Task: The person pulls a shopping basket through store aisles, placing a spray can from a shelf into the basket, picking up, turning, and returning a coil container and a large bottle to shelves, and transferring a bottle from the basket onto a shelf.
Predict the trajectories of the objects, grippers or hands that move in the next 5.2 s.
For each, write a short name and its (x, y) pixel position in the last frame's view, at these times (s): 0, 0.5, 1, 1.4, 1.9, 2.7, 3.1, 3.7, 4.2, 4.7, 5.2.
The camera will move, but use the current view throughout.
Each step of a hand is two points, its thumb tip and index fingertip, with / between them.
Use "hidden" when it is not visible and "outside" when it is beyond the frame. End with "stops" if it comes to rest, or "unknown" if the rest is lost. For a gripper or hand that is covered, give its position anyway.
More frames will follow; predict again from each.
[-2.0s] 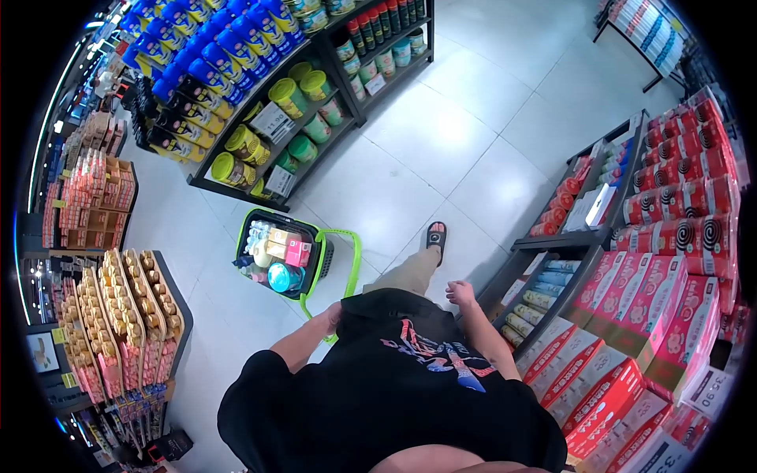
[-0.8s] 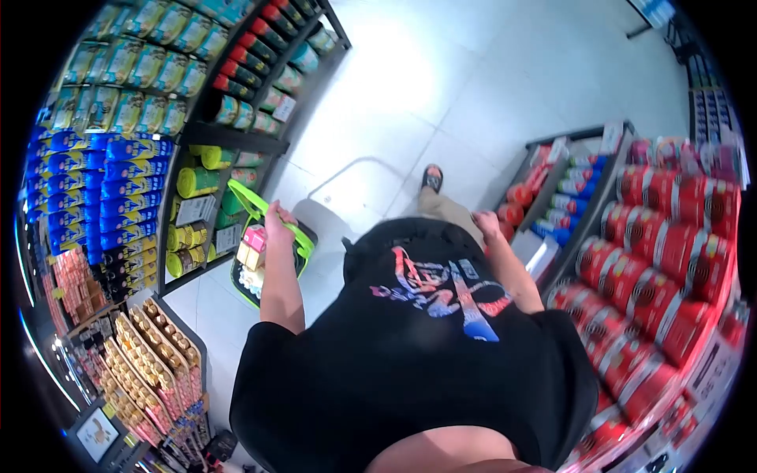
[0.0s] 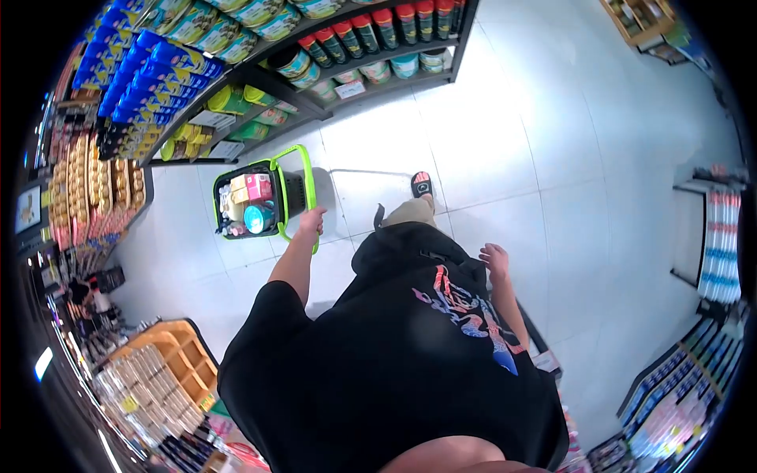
black shopping basket with green handle: (251, 202) (281, 192) (326, 185) (360, 169) (390, 143) (446, 108) (472, 94) (488, 84) (490, 83) (503, 82) (495, 86)
teal-lidded mosquito coil container: (258, 218) (301, 200) (370, 195) (419, 174) (449, 129) (511, 94) (537, 83) (553, 72) (560, 70) (573, 74) (563, 76)
left hand: (324, 208)/(317, 214) (377, 201)/(372, 207) (442, 181)/(438, 186) (488, 148)/(484, 153) (525, 100)/(523, 106) (566, 65)/(562, 69) (589, 55)/(573, 59) (604, 58)/(586, 57) (608, 83)/(601, 83) (622, 95)/(614, 96) (622, 94)/(611, 91)
right hand: (488, 245)/(485, 244) (529, 216)/(525, 217) (599, 210)/(595, 212) (584, 199)/(579, 200) (610, 172)/(606, 175) (614, 87)/(610, 89) (620, 85)/(617, 86) (593, 49)/(588, 58) (594, 52)/(588, 58) (595, 60)/(590, 67) (597, 54)/(592, 63)

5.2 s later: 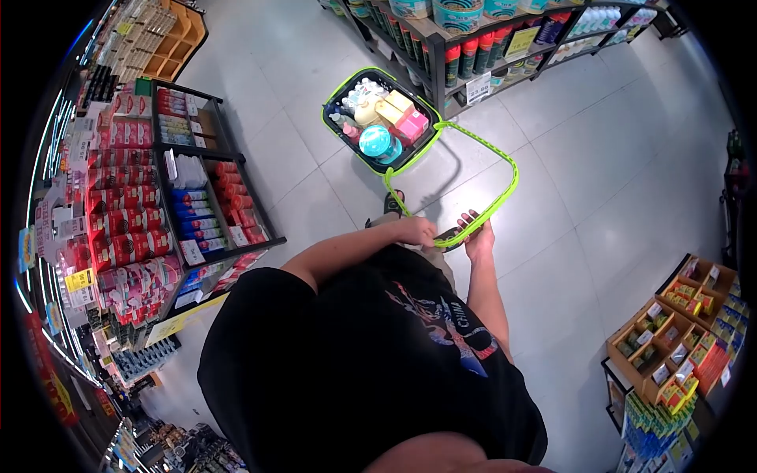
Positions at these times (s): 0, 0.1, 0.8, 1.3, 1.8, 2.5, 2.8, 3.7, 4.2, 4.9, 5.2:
teal-lidded mosquito coil container: (378, 143) (377, 141) (362, 128) (370, 129) (374, 131) (380, 141) (381, 142) (366, 126) (358, 144) (500, 300) (528, 313)
left hand: (430, 247)/(434, 237) (422, 239)/(427, 230) (351, 154)/(353, 156) (363, 145)/(358, 138) (363, 136)/(365, 145) (375, 131)/(381, 141) (378, 132)/(385, 140) (370, 123)/(376, 128) (365, 140)/(370, 142) (514, 280)/(503, 267) (538, 285)/(527, 282)
right hand: (486, 213)/(470, 211) (494, 221)/(476, 218) (427, 183)/(434, 185) (385, 140)/(394, 144) (397, 134)/(401, 140) (401, 139)/(400, 143) (403, 139)/(401, 143) (389, 125)/(384, 128) (391, 155)/(389, 157) (524, 300)/(511, 289) (549, 310)/(534, 298)

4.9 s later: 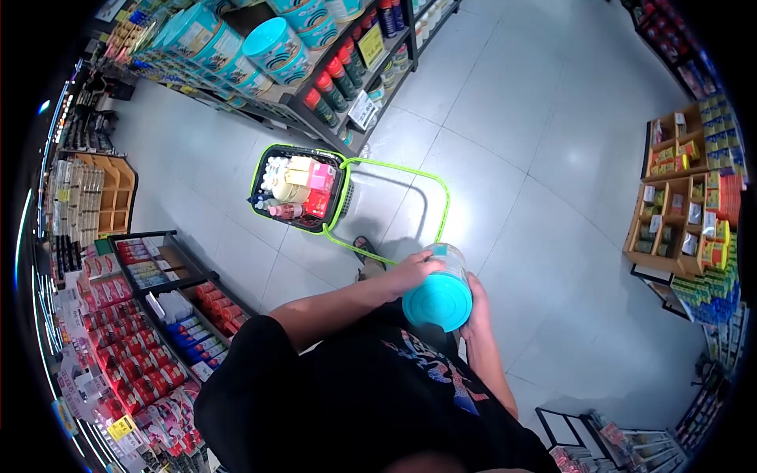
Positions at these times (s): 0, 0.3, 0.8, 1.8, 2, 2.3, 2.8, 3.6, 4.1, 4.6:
teal-lidded mosquito coil container: (438, 292) (470, 285) (491, 243) (467, 65) (464, 61) (458, 63) (436, 55) (235, 4) (238, 14) (239, 14)
left hand: (444, 266)/(437, 258) (472, 257)/(467, 258) (464, 219)/(467, 225) (428, 55)/(423, 61) (430, 55)/(424, 64) (425, 55)/(418, 60) (398, 64)/(396, 58) (197, 23)/(211, 14) (200, 23)/(213, 18) (207, 41)/(218, 36)
right hand: (472, 277)/(458, 273) (506, 271)/(486, 269) (515, 217)/(495, 227) (462, 35)/(455, 48) (453, 33)/(450, 47) (449, 41)/(436, 51) (427, 22)/(412, 32) outside outside/(238, 0) outside

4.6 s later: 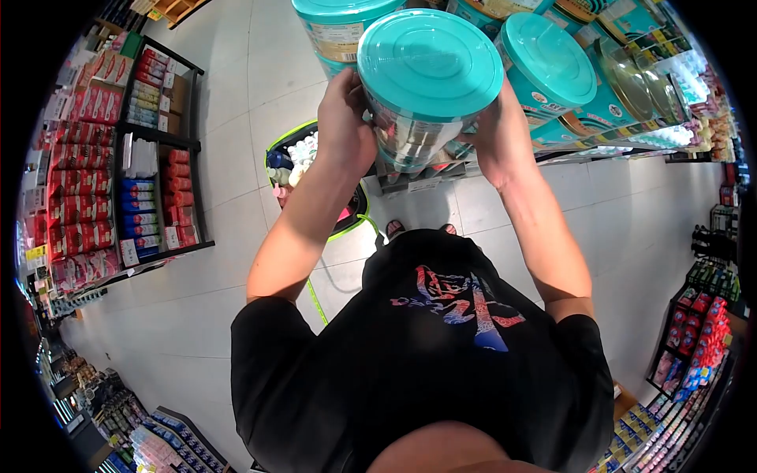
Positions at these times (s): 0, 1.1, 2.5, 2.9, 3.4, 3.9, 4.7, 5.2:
teal-lidded mosquito coil container: (429, 80) (432, 81) (434, 75) (428, 103) (428, 103) (428, 103) hidden hidden
left hand: (352, 72)/(376, 70) (401, 140)/(376, 99) (424, 127)/(371, 75) (391, 138)/(349, 103) (413, 281)/(401, 273) (402, 348)/(397, 348) (378, 349)/(371, 342) (375, 338)/(367, 331)
right hand: (500, 66)/(472, 62) (480, 119)/(472, 99) (455, 133)/(483, 93) (462, 173)/(483, 134) (487, 290)/(485, 269) (499, 314)/(496, 297) (461, 375)/(462, 364) (490, 386)/(490, 382)

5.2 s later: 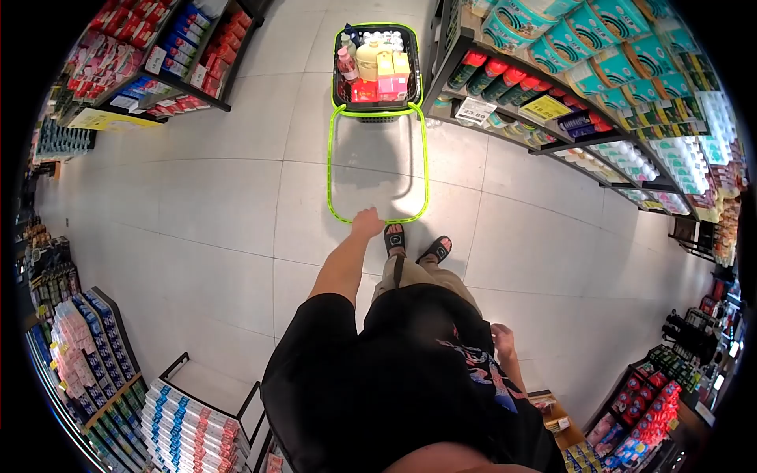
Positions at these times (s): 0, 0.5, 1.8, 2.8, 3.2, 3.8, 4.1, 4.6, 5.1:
black shopping basket with green handle: (376, 71) (377, 72) (382, 83) (392, 119) (394, 132) (398, 145) stops
left hand: (380, 221)/(373, 213) (380, 229)/(374, 220) (401, 235)/(391, 229) (425, 290)/(405, 278) (430, 305)/(408, 299) (443, 315)/(424, 307) (448, 317)/(430, 308) (445, 320)/(429, 316) (448, 315)/(432, 319)
right hand: (492, 326)/(490, 324) (487, 326)/(488, 320) (480, 313)/(477, 312) (490, 325)/(486, 322) (491, 324)/(487, 321) (493, 326)/(489, 323) (492, 331)/(489, 327) (469, 334)/(468, 330) (469, 359)/(466, 357)

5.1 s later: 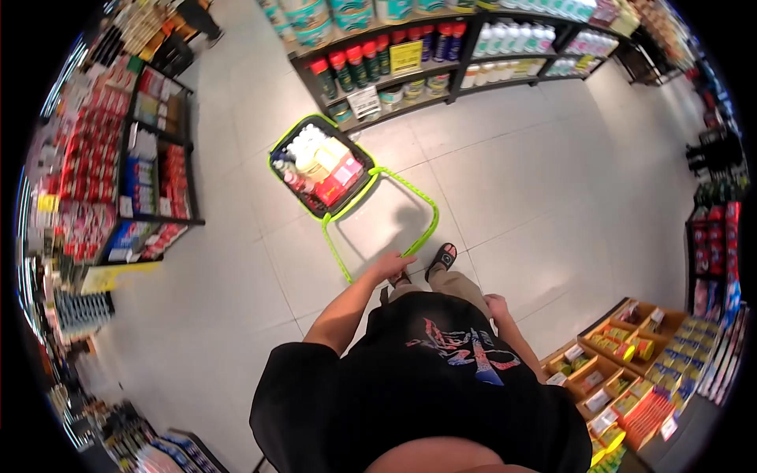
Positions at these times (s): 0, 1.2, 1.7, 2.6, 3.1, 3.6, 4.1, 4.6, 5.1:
black shopping basket with green handle: (322, 167) (391, 162) (439, 149) (514, 120) (533, 123) (534, 118) (520, 106) (524, 90) (545, 81)
left hand: (416, 259)/(404, 271) (482, 222)/(464, 241) (529, 178)/(521, 194) (559, 122)/(559, 127) (566, 115)/(563, 122) (565, 121)/(555, 129) (553, 117)/(546, 123) (560, 106)/(554, 112) (568, 85)/(562, 92)
right hand: (483, 297)/(481, 298) (546, 262)/(542, 264) (568, 241)/(562, 241) (607, 208)/(602, 210) (630, 195)/(625, 198) (620, 203)/(617, 201) (633, 150)/(630, 153) (627, 122)/(625, 125) (622, 126)/(619, 127)

